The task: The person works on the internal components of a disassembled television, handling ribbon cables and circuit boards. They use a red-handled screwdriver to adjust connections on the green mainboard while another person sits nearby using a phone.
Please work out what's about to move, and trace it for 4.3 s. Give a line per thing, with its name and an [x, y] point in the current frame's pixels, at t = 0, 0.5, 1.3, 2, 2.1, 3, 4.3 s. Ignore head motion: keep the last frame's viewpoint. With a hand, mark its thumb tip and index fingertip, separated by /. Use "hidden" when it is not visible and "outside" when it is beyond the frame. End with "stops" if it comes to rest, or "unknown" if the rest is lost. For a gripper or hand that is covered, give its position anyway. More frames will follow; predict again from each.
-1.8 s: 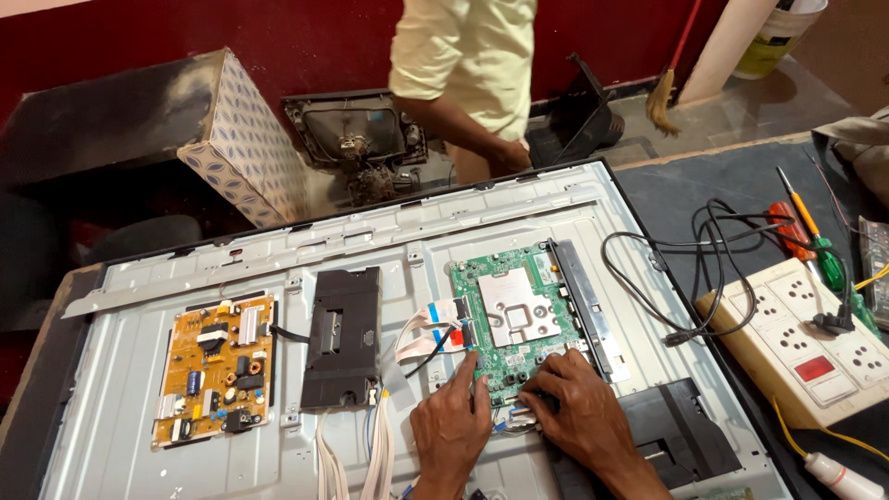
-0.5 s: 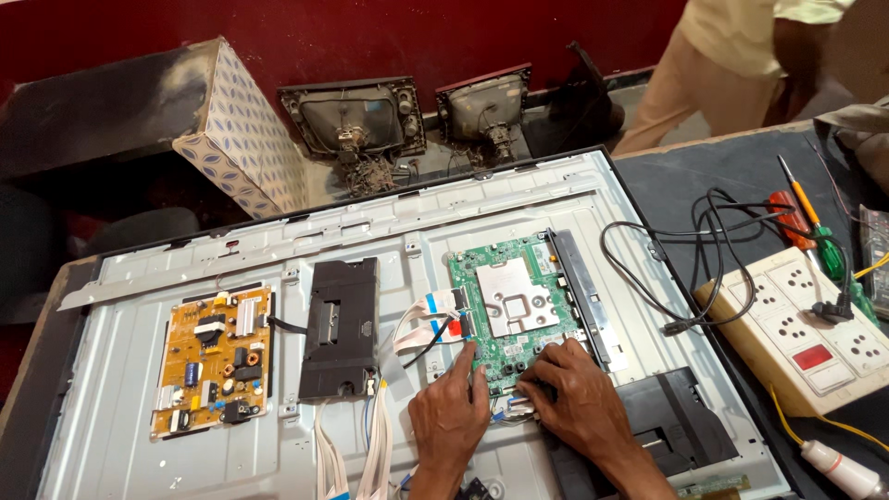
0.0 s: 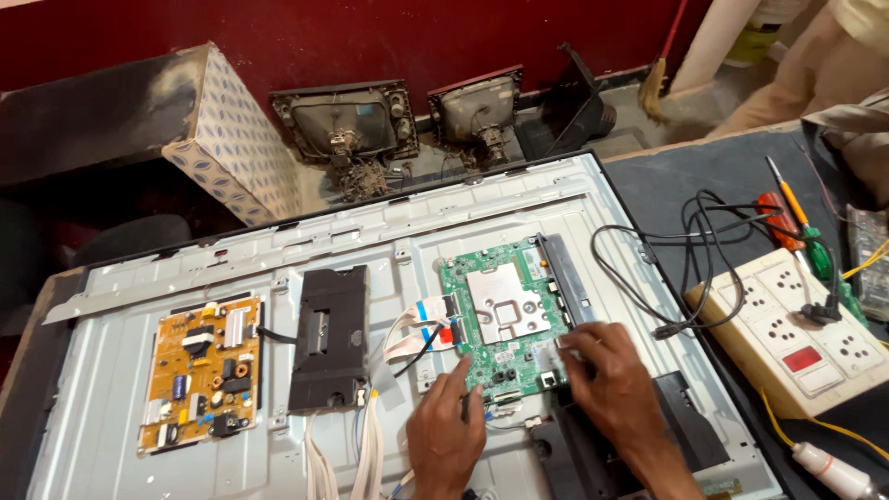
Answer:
red-handled screwdriver: [782, 226] [782, 226] [782, 226] [769, 216] [776, 200] [690, 306] [649, 330]
left hand: [476, 391]/[467, 357] [476, 394]/[467, 360] [470, 435]/[463, 401] [478, 445]/[468, 407] [479, 446]/[468, 407] [477, 438]/[476, 399] [599, 368]/[607, 357]
right hand: [560, 357]/[562, 340] [636, 320]/[635, 306] [638, 311]/[642, 275] [764, 215]/[781, 203] [767, 207]/[787, 196] [675, 310]/[743, 239] [620, 339]/[668, 269]

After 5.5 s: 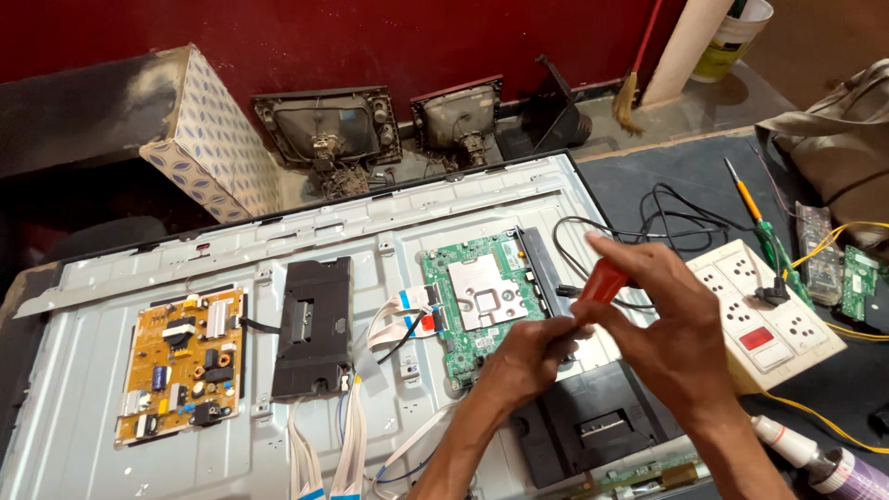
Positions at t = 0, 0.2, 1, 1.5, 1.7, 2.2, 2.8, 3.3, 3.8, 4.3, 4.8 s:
red-handled screwdriver: [597, 292] [584, 289] [602, 288] [593, 292] [601, 294] [596, 303] [607, 299] [618, 290] [614, 296] [659, 298] [668, 298]
left hand: [565, 346]/[582, 321] [546, 347]/[576, 323] [566, 344]/[581, 325] [562, 344]/[577, 332] [560, 345]/[570, 338] [562, 350]/[572, 332] [551, 341]/[549, 341] [563, 350]/[554, 349] [565, 355]/[555, 351] [555, 355]/[554, 359] [546, 357]/[548, 354]
right hand: [584, 307]/[596, 228] [580, 312]/[597, 230] [580, 316]/[584, 268] [569, 326]/[570, 303] [571, 328]/[571, 307] [569, 334]/[564, 313] [574, 330]/[576, 306] [579, 329]/[582, 299] [584, 332]/[584, 305] [608, 328]/[612, 305] [615, 328]/[620, 306]

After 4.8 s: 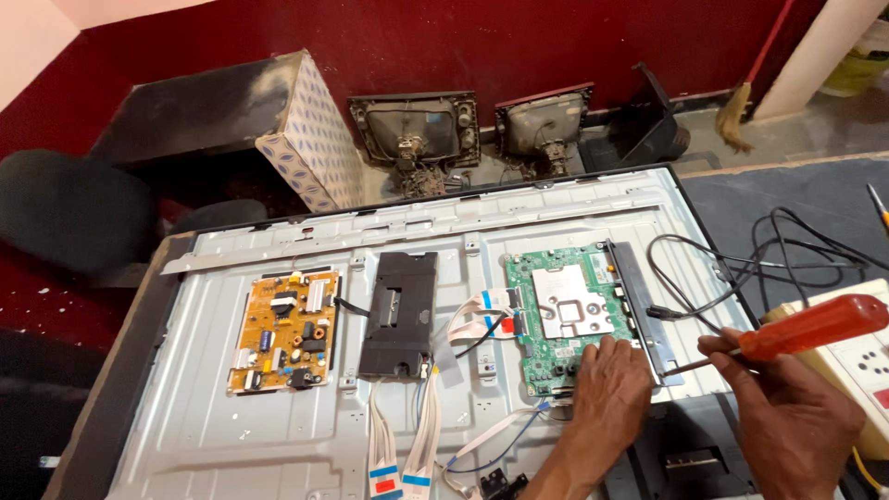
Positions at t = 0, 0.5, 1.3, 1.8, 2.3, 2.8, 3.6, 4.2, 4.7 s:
red-handled screwdriver: [792, 332] [807, 339] outside [773, 359] [579, 339] [570, 344] [568, 343] [564, 348] [562, 347]
left hand: [634, 379]/[636, 375] [575, 342]/[566, 343] [713, 461]/[704, 447] [564, 388]/[593, 376] [525, 394]/[547, 372] [528, 392]/[544, 371] [531, 392]/[544, 372] [540, 392]/[546, 375] [540, 390]/[548, 372]
right hand: [721, 357]/[730, 334] [729, 367]/[736, 341] [779, 388]/[790, 363] [696, 384]/[702, 358] [556, 371]/[551, 355] [547, 375]/[544, 358] [540, 374]/[544, 363] stops

